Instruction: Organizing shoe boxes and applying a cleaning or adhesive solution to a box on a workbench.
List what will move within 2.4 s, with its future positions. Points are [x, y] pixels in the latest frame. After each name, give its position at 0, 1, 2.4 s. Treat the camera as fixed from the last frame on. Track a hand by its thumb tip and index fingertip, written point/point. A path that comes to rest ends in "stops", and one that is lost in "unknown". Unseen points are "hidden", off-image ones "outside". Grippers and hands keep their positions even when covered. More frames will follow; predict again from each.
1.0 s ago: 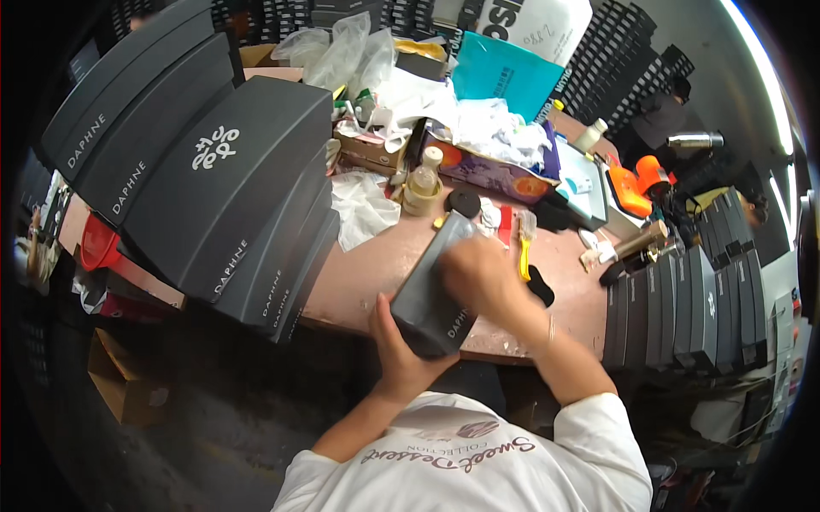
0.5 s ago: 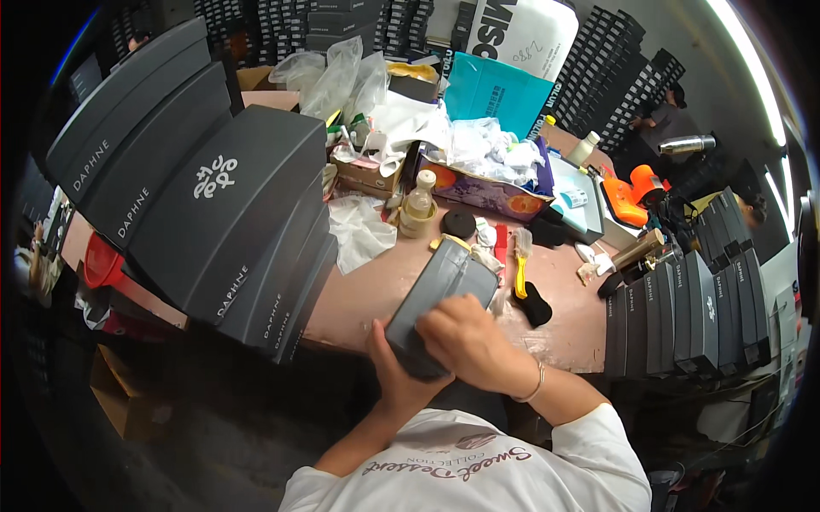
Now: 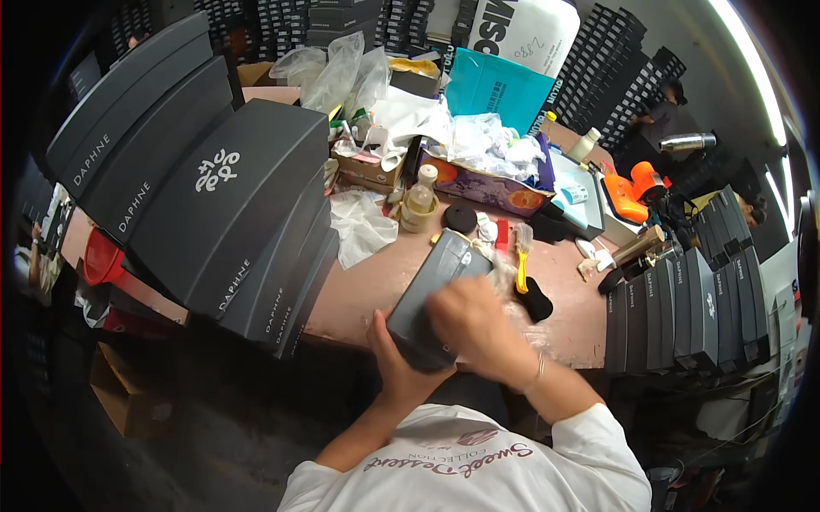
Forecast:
dark gray Daphne shoe box: [433, 301] [449, 340] [444, 349]
small white wiping cloth: hidden [474, 320] [434, 322]
left hand: [454, 357]/[377, 310] [419, 378]/[414, 281] [420, 380]/[417, 288]
right hand: [447, 293]/[449, 290] [488, 331]/[477, 319] [454, 339]/[442, 327]

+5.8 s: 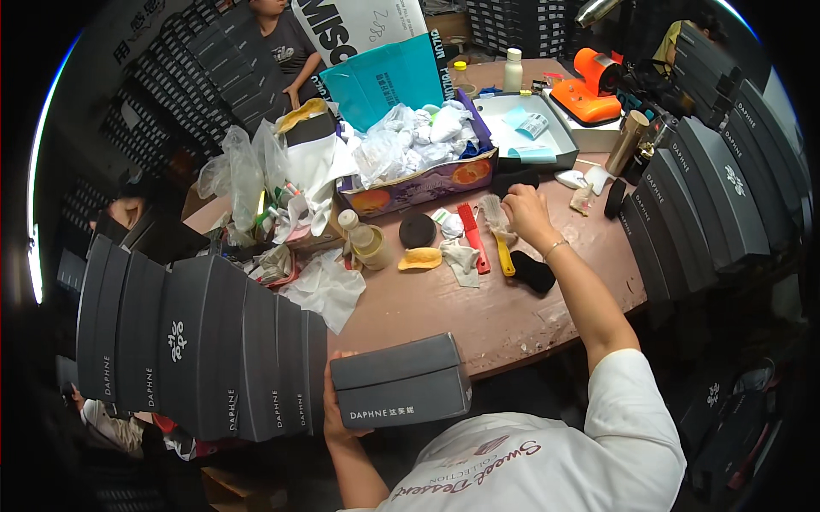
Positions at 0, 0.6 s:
dark gray Daphne shoe box: [400, 381] [436, 378]
left hand: [379, 424]/[336, 351] [338, 335]/[346, 318]
right hand: [499, 202]/[504, 200] [436, 397]/[431, 341]

